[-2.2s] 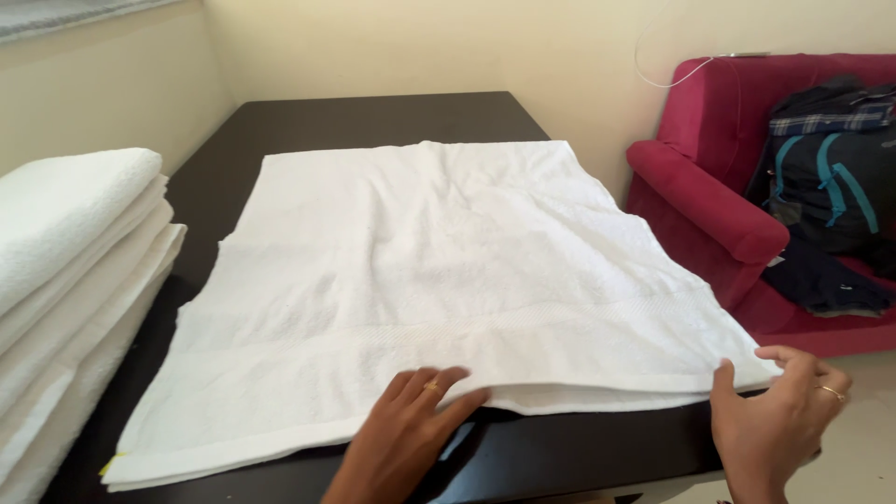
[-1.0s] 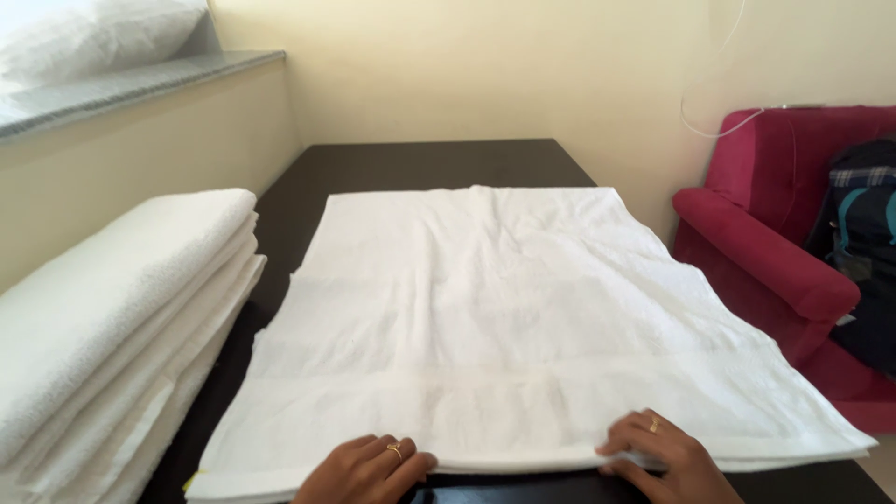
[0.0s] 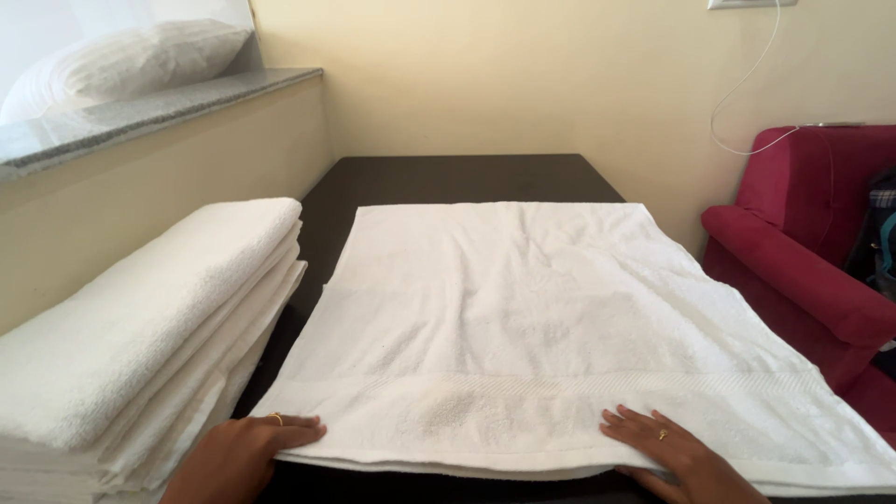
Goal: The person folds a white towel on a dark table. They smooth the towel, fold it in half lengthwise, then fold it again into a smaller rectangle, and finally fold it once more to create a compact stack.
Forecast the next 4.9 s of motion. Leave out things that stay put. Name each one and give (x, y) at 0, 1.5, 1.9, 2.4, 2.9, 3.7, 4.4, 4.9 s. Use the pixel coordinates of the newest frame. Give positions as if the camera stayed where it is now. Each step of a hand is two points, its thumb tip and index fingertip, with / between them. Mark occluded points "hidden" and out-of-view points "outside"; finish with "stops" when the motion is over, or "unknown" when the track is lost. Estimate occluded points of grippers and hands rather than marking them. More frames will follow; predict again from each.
white towel with yellow tag: (525, 322) (518, 329) (525, 324) (525, 336) (531, 346) (519, 331) stops
left hand: (301, 451)/(329, 431) (420, 443)/(412, 391) (374, 430)/(341, 379) (358, 426)/(323, 381) (448, 405)/(430, 359) (436, 343)/(414, 313) (390, 332)/(365, 304) (467, 390)/(446, 336)
right hand: (631, 478)/(600, 422) (626, 433)/(631, 382) (705, 427)/(724, 383) (760, 449)/(753, 407) (636, 418)/(640, 377) (534, 345)/(544, 312) (639, 326)/(657, 302) (624, 302)/(640, 282)

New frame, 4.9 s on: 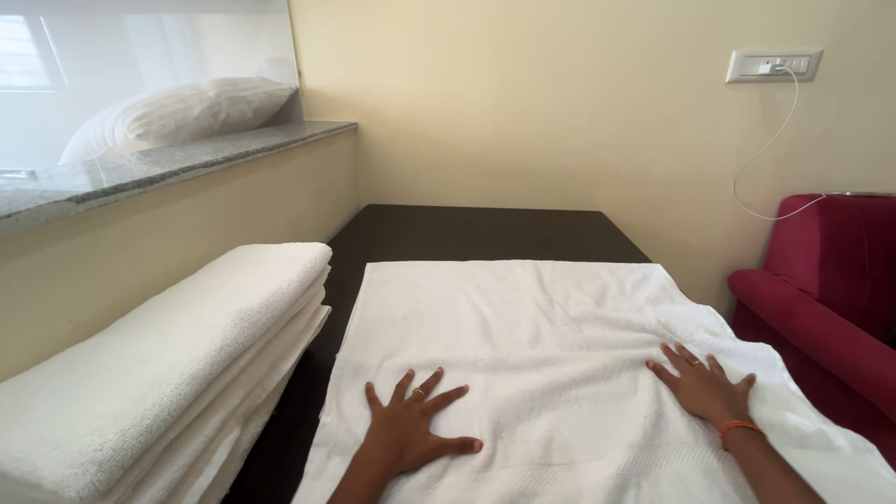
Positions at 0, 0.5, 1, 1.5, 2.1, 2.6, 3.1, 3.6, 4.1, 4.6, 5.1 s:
white towel with yellow tag: (539, 385) (546, 378) (543, 366) (533, 364) (508, 353) (488, 352) (511, 363) (541, 386) (536, 385) (551, 404) (545, 405)
left hand: (481, 455)/(461, 393) (538, 433)/(488, 379) (535, 433)/(492, 409) (456, 348)/(454, 321) (450, 377)/(444, 343) (456, 395)/(432, 364) (485, 361)/(438, 381) (454, 420)/(421, 378) outside/(429, 470) outside (469, 407)/(460, 358)
right hand: (649, 368)/(665, 346) (594, 342)/(613, 324) (545, 423)/(570, 385) (551, 439)/(547, 375) (534, 376)/(518, 321) (512, 339)/(497, 316) (562, 349)/(553, 312) (640, 399)/(652, 349) outside outside (636, 442)/(666, 410)

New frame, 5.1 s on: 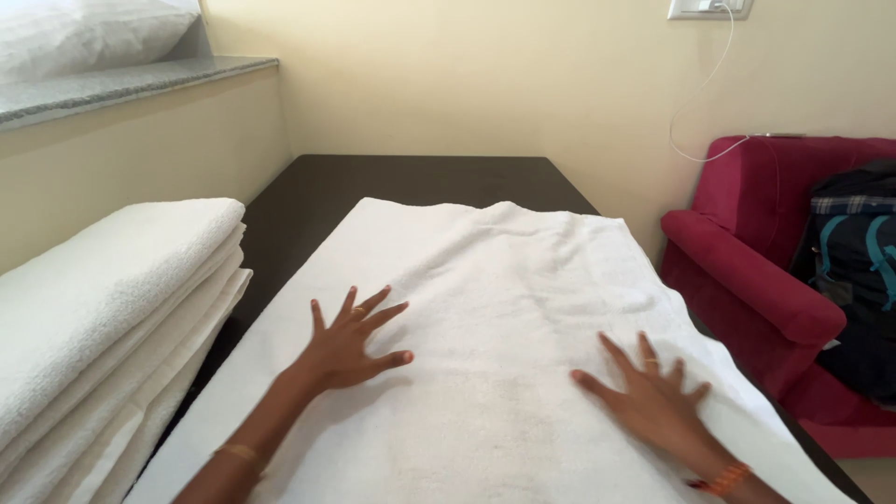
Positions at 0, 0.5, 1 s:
white towel with yellow tag: (490, 350) (479, 319) (456, 299)
left hand: (412, 359)/(403, 310) (420, 291)/(401, 254) (397, 267)/(370, 245)
right hand: (576, 376)/(604, 343) (502, 308)/(528, 275) (492, 277)/(512, 252)

